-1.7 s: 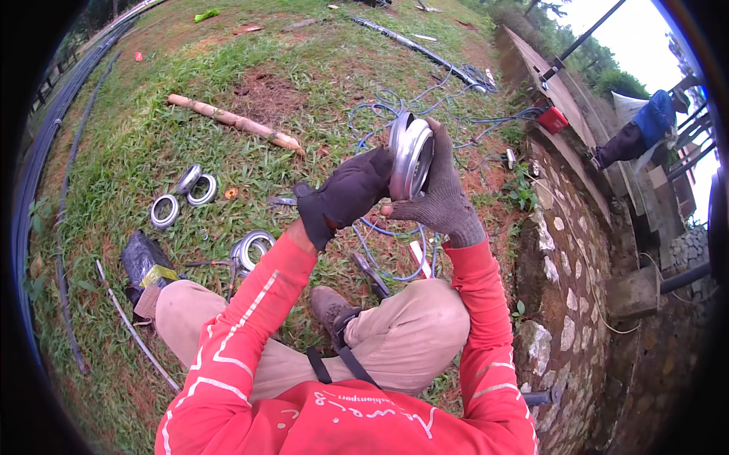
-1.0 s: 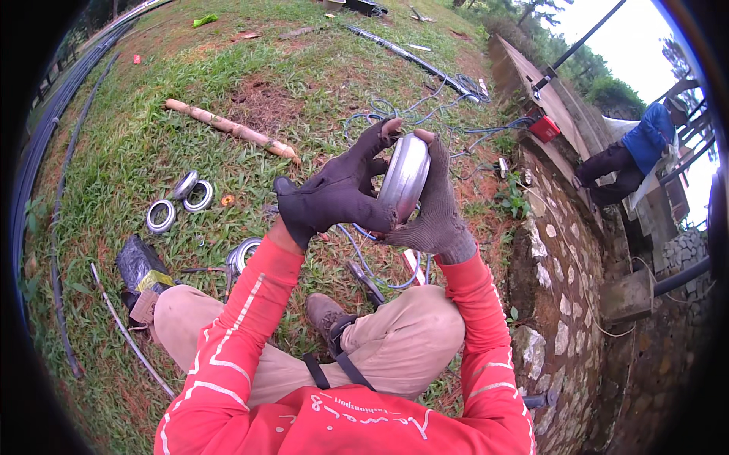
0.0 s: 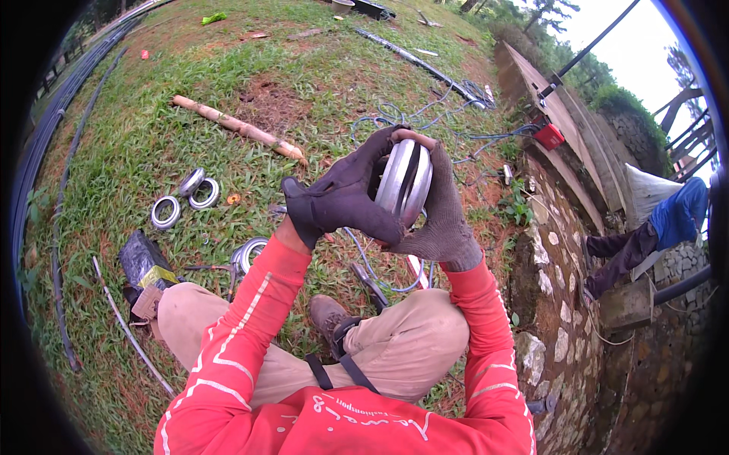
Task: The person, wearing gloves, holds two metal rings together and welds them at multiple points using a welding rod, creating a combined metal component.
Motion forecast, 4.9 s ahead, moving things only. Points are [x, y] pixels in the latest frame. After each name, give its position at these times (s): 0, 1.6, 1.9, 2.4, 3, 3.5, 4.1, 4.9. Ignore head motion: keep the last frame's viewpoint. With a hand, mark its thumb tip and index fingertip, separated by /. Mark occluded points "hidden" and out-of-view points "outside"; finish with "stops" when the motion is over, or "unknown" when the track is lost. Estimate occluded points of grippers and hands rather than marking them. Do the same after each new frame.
shiny metal ring half: [394, 179] [394, 182] [384, 183] [380, 188] [365, 159] stops
shiny metal ring half: [417, 185] [410, 185] [399, 186] [393, 184] [370, 148] [374, 152] [372, 153] [375, 146]
left hand: [399, 233]/[413, 138] [395, 217]/[408, 134] [392, 184]/[407, 152] [374, 149]/[408, 162] [318, 131]/[382, 136] [316, 134]/[389, 136] [317, 137]/[378, 135] [316, 134]/[377, 127]
right hand: [375, 247]/[419, 130] [377, 241]/[410, 142] [381, 245]/[414, 137] [387, 234]/[409, 142] [404, 186]/[420, 147] [380, 192]/[399, 149] [381, 193]/[399, 157] [379, 199]/[400, 154]

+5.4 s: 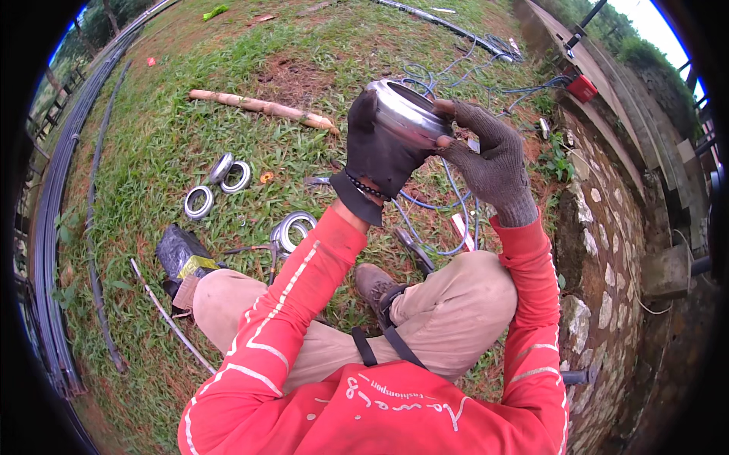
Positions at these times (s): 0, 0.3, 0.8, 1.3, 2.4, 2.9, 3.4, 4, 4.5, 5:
shiny metal ring half: [407, 122] [409, 129] [410, 127] [410, 127] [417, 135] [427, 140] [417, 133] stops
shiny metal ring half: [411, 106] [417, 110] [416, 112] [416, 113] [424, 117] [435, 120] [423, 116] stops
left hand: [355, 92]/[414, 88] [354, 92]/[424, 90] [356, 96]/[410, 89] [354, 96]/[416, 92] [377, 97]/[435, 94] [393, 103]/[441, 99] [374, 96]/[429, 96] [363, 97]/[423, 96] [367, 99]/[418, 96] [367, 99]/[416, 97]
right hand: [438, 144]/[439, 106] [440, 137]/[440, 100] [437, 140]/[435, 108] [429, 150]/[430, 112] [449, 123]/[444, 99] [452, 113]/[453, 96] [436, 140]/[434, 95] [429, 151]/[427, 108] [425, 155]/[425, 110] [424, 163]/[424, 114]

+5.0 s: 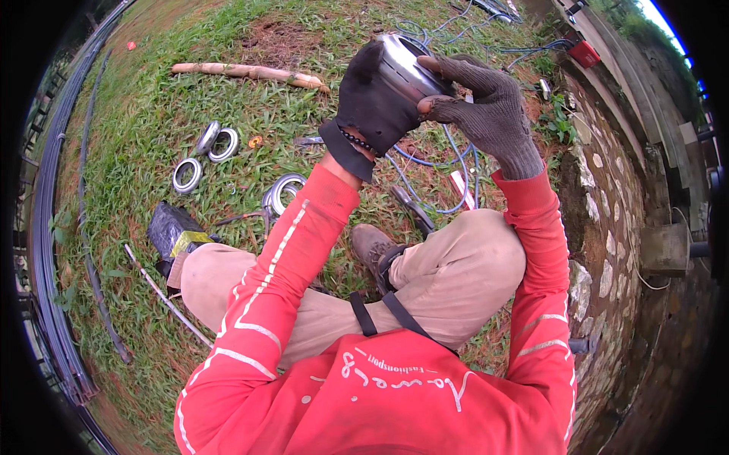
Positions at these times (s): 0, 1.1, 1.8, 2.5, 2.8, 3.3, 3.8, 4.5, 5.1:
shiny metal ring half: [410, 77] [398, 75] [395, 81] [393, 82] [390, 83] [392, 83] [390, 78] [386, 66] [387, 70]
shiny metal ring half: [417, 64] [403, 58] [401, 64] [402, 66] [400, 67] [399, 66] [395, 60] [384, 51] [387, 56]
left hand: [358, 45]/[413, 43] [332, 45]/[402, 37] [334, 48]/[393, 36] [335, 48]/[391, 37] [335, 49]/[390, 38] [339, 51]/[388, 40] [330, 45]/[391, 34] [307, 52]/[386, 30] [325, 50]/[398, 42]
right hand: [424, 112]/[423, 60] [421, 107]/[416, 57] [418, 114]/[411, 68] [418, 119]/[413, 70] [416, 120]/[410, 71] [415, 119]/[408, 73] [428, 82]/[429, 47] [507, 52]/[482, 48] [449, 59]/[443, 37]

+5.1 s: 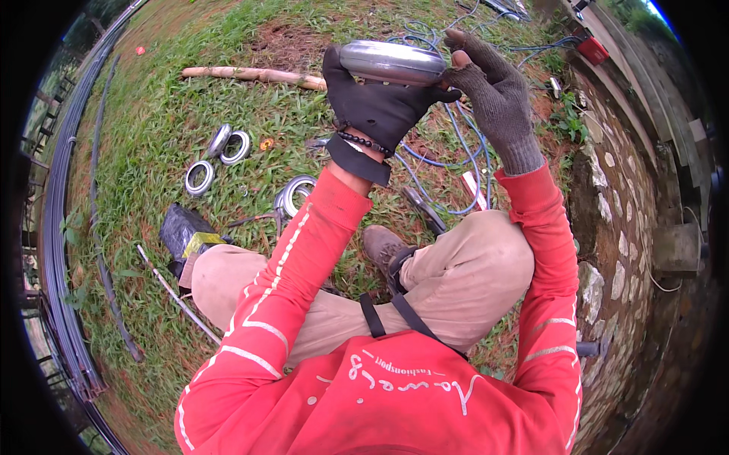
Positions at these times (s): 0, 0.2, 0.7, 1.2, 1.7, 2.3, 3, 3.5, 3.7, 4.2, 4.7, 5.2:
shiny metal ring half: [392, 71] [398, 73] [402, 76] [399, 127] [365, 195] [362, 200] stops
shiny metal ring half: [393, 57] [403, 60] [413, 64] [463, 45] [499, 42] [457, 44] [437, 106] [421, 118] [427, 116] [417, 126] [403, 106] [401, 104]
angle grinder: [590, 348] [590, 348] [590, 348] [590, 348] [590, 348] [590, 348] [586, 347] [585, 346] [584, 345] [588, 295] [567, 218] [558, 204]
left hand: [331, 52]/[404, 43] [335, 55]/[417, 44] [346, 50]/[436, 50] [395, 99]/[399, 97] [386, 206]/[366, 170] [431, 73]/[433, 45] [402, 90]/[426, 93] [418, 148]/[411, 109] [421, 133]/[414, 109] [401, 119]/[408, 115] [404, 132]/[390, 106] [395, 118]/[385, 110]
right hand: [455, 58]/[449, 36] [445, 68]/[437, 47] [449, 81]/[443, 66] [510, 53]/[487, 57] [568, 63]/[534, 65] [497, 55]/[475, 56] [587, 335]/[583, 357] [580, 333]/[573, 336] [587, 336]/[583, 337] [575, 295]/[578, 283] [572, 214]/[556, 200] [575, 215]/[548, 190]

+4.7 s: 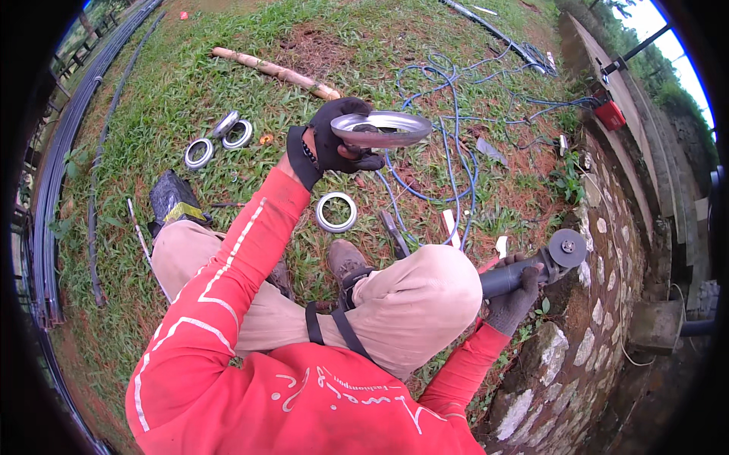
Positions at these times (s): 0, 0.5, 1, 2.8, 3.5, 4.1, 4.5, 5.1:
shiny metal ring half: [382, 129] [382, 127] [385, 129] [392, 120] [393, 121] [396, 127] [400, 128] [380, 118]
angle grinder: [526, 270] [517, 252] [517, 253] [463, 181] [465, 179] [464, 178] [469, 180] [510, 209]
left hand: [378, 153]/[369, 127] [373, 139]/[367, 130] [377, 159]/[371, 132] [368, 86]/[374, 102] [366, 85]/[376, 101] [374, 93]/[379, 108] [375, 94]/[383, 107] [378, 146]/[370, 109]
right hand: [538, 268]/[527, 252] [540, 269]/[519, 240] [541, 272]/[517, 241] [462, 212]/[493, 181] [466, 210]/[496, 180] [465, 209]/[497, 181] [472, 212]/[502, 180] [484, 226]/[514, 213]

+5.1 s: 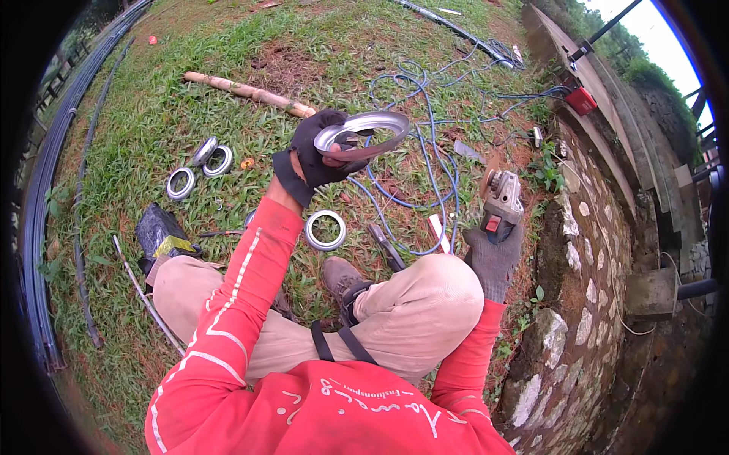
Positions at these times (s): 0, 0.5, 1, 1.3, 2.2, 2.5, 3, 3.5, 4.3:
shiny metal ring half: [362, 135] [358, 135] [360, 140] [365, 140] [356, 141] [354, 142] [341, 138] [311, 145] [295, 130]
angle grinder: [500, 213] [499, 220] [477, 201] [448, 196] [511, 265] [508, 284] [527, 327] [548, 401] [540, 388]
left hand: [363, 164]/[352, 127] [357, 152]/[348, 130] [339, 132]/[337, 121] [354, 136]/[349, 115] [363, 157]/[347, 135] [362, 148]/[349, 148] [311, 108]/[326, 119] [299, 114]/[309, 119] [276, 117]/[287, 120]
right hand: [473, 229]/[499, 212] [472, 236]/[494, 223] [457, 226]/[485, 191] [446, 223]/[464, 185] [530, 261]/[515, 256] [526, 280]/[511, 277] [537, 327]/[534, 314] [558, 390]/[557, 391] [542, 380]/[539, 388]

